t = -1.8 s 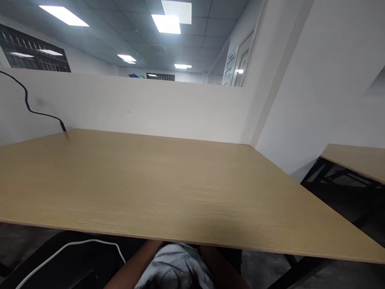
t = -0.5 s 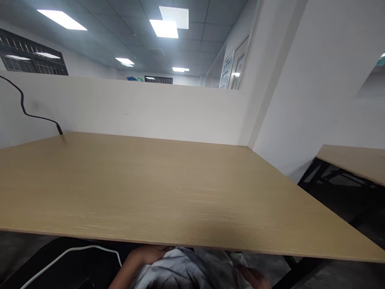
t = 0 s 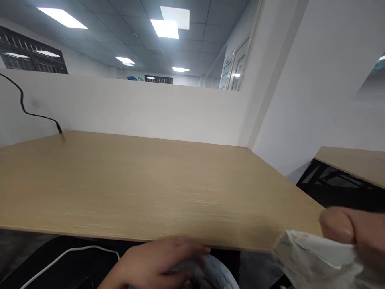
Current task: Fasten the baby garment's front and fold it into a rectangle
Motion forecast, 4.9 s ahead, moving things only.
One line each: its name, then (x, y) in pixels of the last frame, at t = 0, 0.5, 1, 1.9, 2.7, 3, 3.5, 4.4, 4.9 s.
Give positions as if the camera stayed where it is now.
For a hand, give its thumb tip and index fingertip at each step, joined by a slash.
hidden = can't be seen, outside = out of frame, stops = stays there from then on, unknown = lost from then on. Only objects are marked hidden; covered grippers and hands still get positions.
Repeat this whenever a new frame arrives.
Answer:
white printed baby garment: (243, 234) (267, 184) (200, 224) (186, 211) (181, 191) (181, 190) (182, 185) (175, 185) (175, 187)
left hand: (195, 283)/(215, 256) (193, 205)/(193, 203) (183, 233)/(184, 223) (171, 175)/(160, 175) (150, 174)/(145, 173) (159, 172)/(157, 172) (155, 165)/(156, 166) (137, 173)/(135, 167) (147, 181)/(138, 178)

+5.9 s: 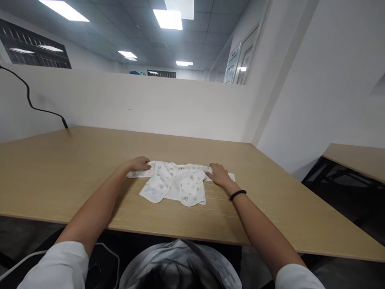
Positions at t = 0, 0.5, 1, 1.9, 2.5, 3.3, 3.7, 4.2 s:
white printed baby garment: (178, 182) (181, 189) (180, 188) (181, 180) (171, 190) (175, 189) (182, 185) (183, 186)
left hand: (153, 168)/(148, 167) (145, 177)/(149, 172) (141, 171)/(149, 170) (132, 168)/(135, 164) (126, 161)/(126, 167) (169, 170)/(169, 161) (162, 168)/(162, 162) (179, 184)/(183, 174)
right hand: (207, 173)/(209, 169) (223, 177)/(218, 174) (175, 173)/(175, 170) (172, 167)/(171, 167) (176, 168)/(174, 168) (186, 186)/(183, 171) (194, 178)/(191, 169) (191, 179)/(189, 179)

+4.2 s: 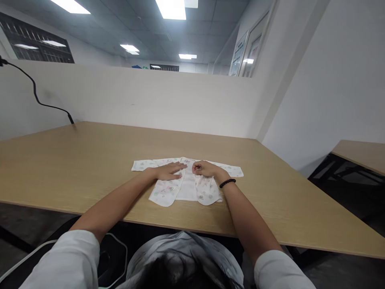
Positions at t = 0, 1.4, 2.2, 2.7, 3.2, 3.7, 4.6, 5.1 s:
white printed baby garment: (186, 181) (189, 192) (186, 191) stops
left hand: (183, 178)/(187, 169) (185, 175)/(184, 171) (183, 173)/(183, 173) (184, 170)/(183, 173) (184, 169)/(184, 172) (181, 168)/(180, 171) (178, 182)/(180, 180) (181, 180)/(178, 181)
right hand: (195, 174)/(193, 174) (190, 171)/(187, 170) (185, 172)/(187, 172) (184, 172)/(185, 173) (185, 171)/(183, 171) (183, 169)/(183, 167) (185, 184)/(191, 184) (188, 184)/(192, 185)

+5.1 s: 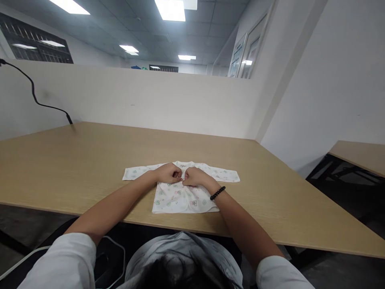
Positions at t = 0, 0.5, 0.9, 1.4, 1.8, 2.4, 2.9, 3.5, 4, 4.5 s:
left hand: (181, 181)/(177, 181) (185, 179)/(182, 182) (185, 180)/(184, 181) (186, 177)/(181, 180) (186, 177)/(181, 181) (185, 175)/(181, 174) (183, 173)/(181, 168) (182, 177)/(180, 168) (181, 176)/(181, 166) (177, 173)/(185, 170)
right hand: (187, 184)/(191, 186) (184, 181)/(189, 183) (187, 177)/(190, 178) (189, 177)/(188, 176) (187, 176)/(187, 178) (186, 175)/(184, 175) (185, 173)/(185, 170) stops

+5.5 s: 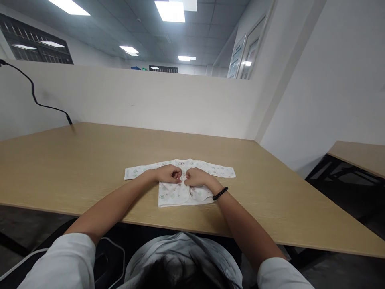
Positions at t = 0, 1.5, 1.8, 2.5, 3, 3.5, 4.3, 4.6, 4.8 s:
left hand: (181, 183)/(178, 181) (184, 183)/(176, 183) (184, 183)/(176, 182) (185, 179)/(176, 180) (185, 179)/(178, 180) (178, 167)/(181, 162) (176, 170)/(182, 163) (176, 167)/(181, 163) (176, 166)/(180, 164)
right hand: (189, 184)/(192, 184) (186, 182)/(184, 181) (186, 181)/(183, 181) (187, 177)/(184, 175) (186, 178)/(187, 175) (187, 194)/(183, 187) (185, 199)/(181, 195) (185, 193)/(184, 192) (186, 198)/(184, 196)

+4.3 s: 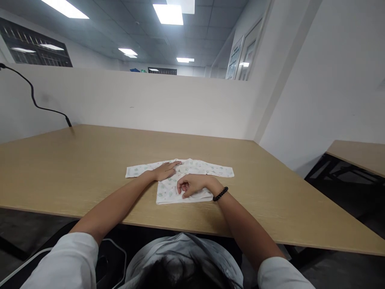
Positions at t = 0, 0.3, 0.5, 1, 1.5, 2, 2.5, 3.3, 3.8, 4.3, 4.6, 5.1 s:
white printed baby garment: (183, 181) (183, 181) (183, 181) (188, 190) (188, 192) (185, 190) (186, 186) stops
left hand: (176, 171)/(181, 163) (175, 168)/(180, 164) (176, 167)/(180, 164) (181, 185)/(186, 170) (184, 176)/(185, 174) (178, 168)/(177, 168) (173, 164)/(173, 159) (170, 165)/(167, 158) (179, 174)/(178, 163) (175, 168)/(171, 159) (168, 165)/(166, 159) (180, 173)/(186, 169)
right hand: (185, 200)/(181, 196) (185, 194)/(184, 193) (185, 198)/(184, 197) (191, 176)/(187, 172) (192, 179)/(191, 174) (192, 169)/(192, 168) (197, 166)/(195, 159) unknown

